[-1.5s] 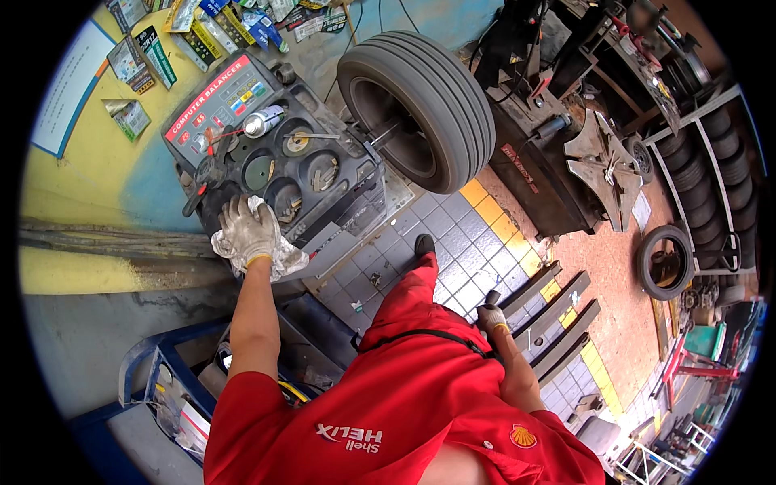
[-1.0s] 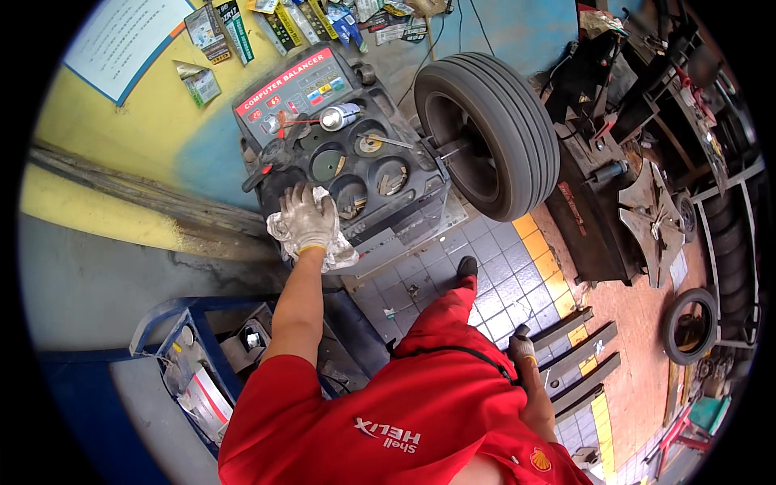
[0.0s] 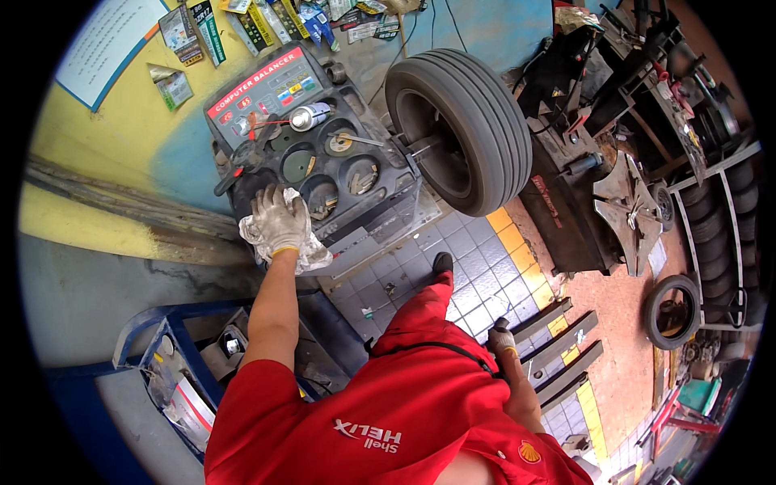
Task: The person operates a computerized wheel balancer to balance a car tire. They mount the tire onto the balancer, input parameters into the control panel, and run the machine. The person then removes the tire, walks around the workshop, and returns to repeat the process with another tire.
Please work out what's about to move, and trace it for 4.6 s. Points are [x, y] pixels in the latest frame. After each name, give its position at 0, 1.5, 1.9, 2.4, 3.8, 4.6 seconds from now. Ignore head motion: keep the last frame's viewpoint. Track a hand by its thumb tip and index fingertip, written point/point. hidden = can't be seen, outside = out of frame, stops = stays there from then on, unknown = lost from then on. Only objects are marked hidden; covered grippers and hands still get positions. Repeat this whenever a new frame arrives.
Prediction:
right hand: [485, 334]/[486, 333] [483, 338]/[485, 337] [485, 340]/[487, 337] [484, 341]/[487, 337] [484, 327]/[481, 328] [519, 307]/[516, 308]

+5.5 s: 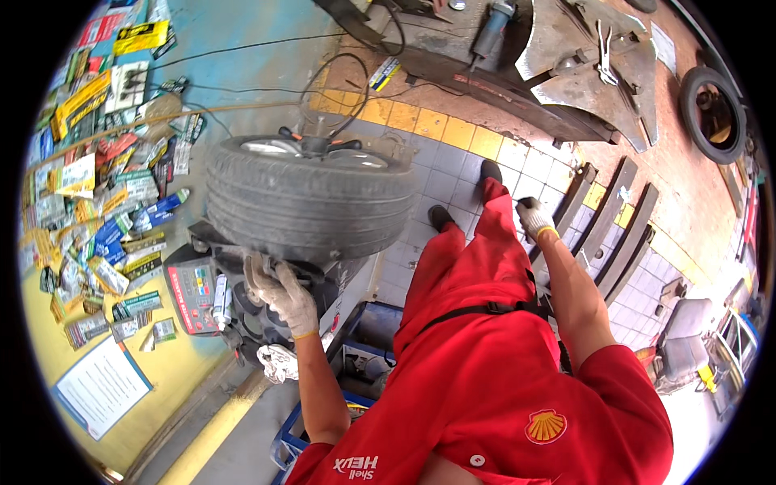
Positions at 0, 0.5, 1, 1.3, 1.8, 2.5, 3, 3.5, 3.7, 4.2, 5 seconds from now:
car wheel with black tire and silver alloy rim: [309, 194] [309, 188] [312, 188] [313, 189] [312, 192] [312, 194] [313, 199] [301, 198] [305, 185] [324, 146] [345, 126]
left hand: [281, 266]/[256, 256] [271, 207]/[247, 205] [259, 213]/[235, 210] [247, 211]/[228, 209] [245, 216]/[226, 207] [241, 210]/[225, 204] [260, 213]/[241, 205] [311, 203]/[278, 195] [351, 260]/[322, 240] [310, 374]/[300, 371] [282, 351]/[262, 348]
right hand: [519, 203]/[520, 202] [509, 86]/[516, 72] [498, 64]/[504, 59] [501, 66]/[506, 62] [506, 68]/[510, 65] [507, 70]/[510, 67] [505, 73]/[509, 64] [390, 143]/[394, 134] [378, 154]/[384, 137] [392, 119]/[393, 121] [437, 156]/[419, 132]

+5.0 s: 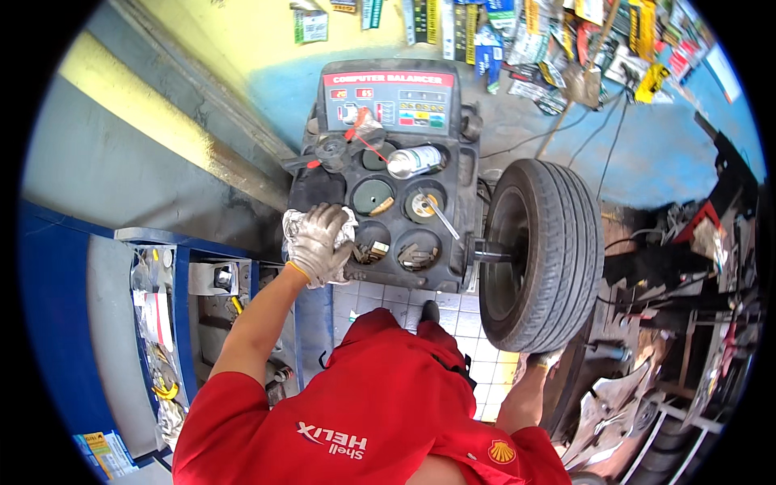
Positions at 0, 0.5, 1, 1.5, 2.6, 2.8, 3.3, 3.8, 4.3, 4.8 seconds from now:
dirty white rag: [318, 240] [326, 247] [321, 242] [324, 247] [334, 243] [338, 246] stops
left hand: [347, 245]/[345, 214] [356, 253]/[354, 225] [355, 247]/[352, 222] [357, 249]/[354, 222] [342, 230]/[341, 204] stops
right hand: [537, 344]/[552, 327] [629, 240]/[631, 238] [453, 137]/[478, 129] [455, 135]/[487, 124] [397, 398]/[398, 400] [396, 400]/[408, 401] [419, 337]/[468, 337] [431, 308]/[481, 310] [439, 307]/[479, 309] [442, 314]/[486, 316]

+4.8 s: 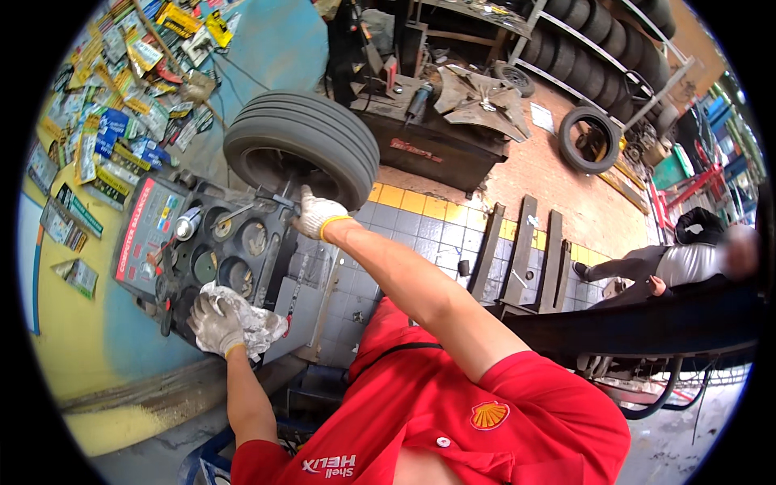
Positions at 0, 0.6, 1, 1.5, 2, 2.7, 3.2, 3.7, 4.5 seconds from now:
right hand: [293, 220]/[309, 187] [357, 262]/[362, 235] [468, 321]/[472, 319] [438, 308]/[446, 305] [440, 309]/[447, 306] [443, 312]/[448, 309] [449, 311]/[455, 311] [452, 308]/[458, 303] [451, 310]/[453, 307]

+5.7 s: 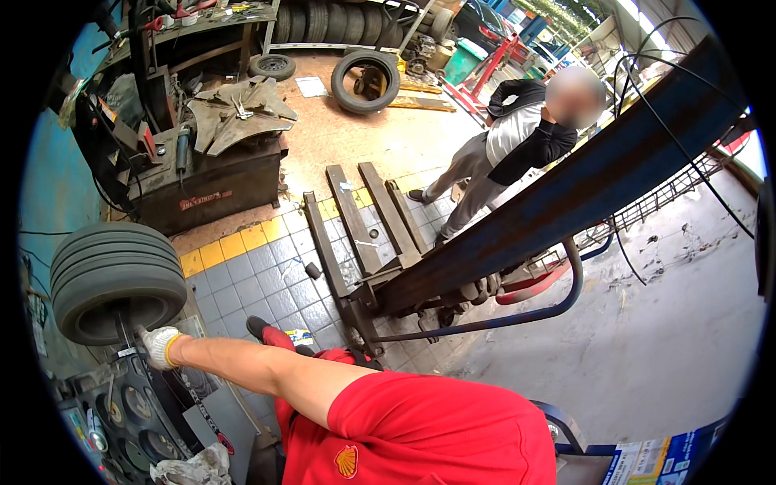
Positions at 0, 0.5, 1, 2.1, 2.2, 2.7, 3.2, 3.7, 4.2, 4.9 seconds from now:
dirty white rag: [194, 468] [193, 463] [196, 471] [197, 476] [198, 477] [194, 473] [196, 473] [199, 476] [193, 480] [196, 483]
left hand: [164, 468]/[156, 479] [162, 471]/[152, 480] [169, 468]/[165, 479] [170, 474]/[159, 480] [171, 474]/[161, 480] [168, 473]/[159, 479] [169, 476]/[160, 480] [173, 474]/[162, 479] [158, 468]/[144, 469] [166, 456]/[150, 458]
right hand: [153, 361]/[144, 323] [153, 356]/[144, 320] [149, 356]/[144, 322] [125, 341]/[119, 319] [180, 338]/[173, 317] [335, 322]/[339, 321] [286, 320]/[288, 305] [161, 363]/[163, 353] [252, 329]/[260, 337] [170, 197]/[177, 207]

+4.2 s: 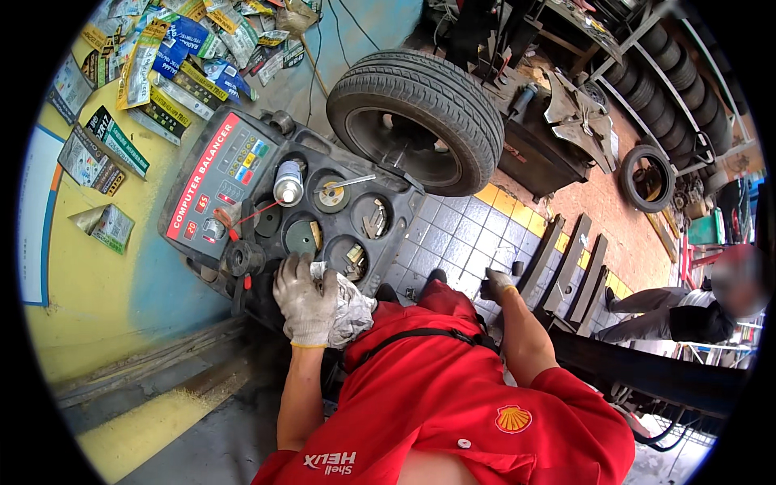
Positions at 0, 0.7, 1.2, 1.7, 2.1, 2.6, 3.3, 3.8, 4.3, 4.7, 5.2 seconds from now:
left hand: [329, 272]/[307, 256] [336, 268]/[314, 252] [339, 261]/[324, 252] [335, 261]/[323, 251] [337, 262]/[322, 252] [341, 257]/[322, 249] [343, 248]/[321, 233] stops
right hand: [486, 268]/[483, 277] [528, 133]/[517, 141] [444, 52]/[456, 54] [273, 155]/[276, 118] [271, 153]/[277, 112] [417, 173]/[431, 145] [429, 178]/[451, 157] [429, 178]/[451, 155] [465, 249]/[473, 234] [482, 299]/[483, 298] [453, 259]/[466, 243]

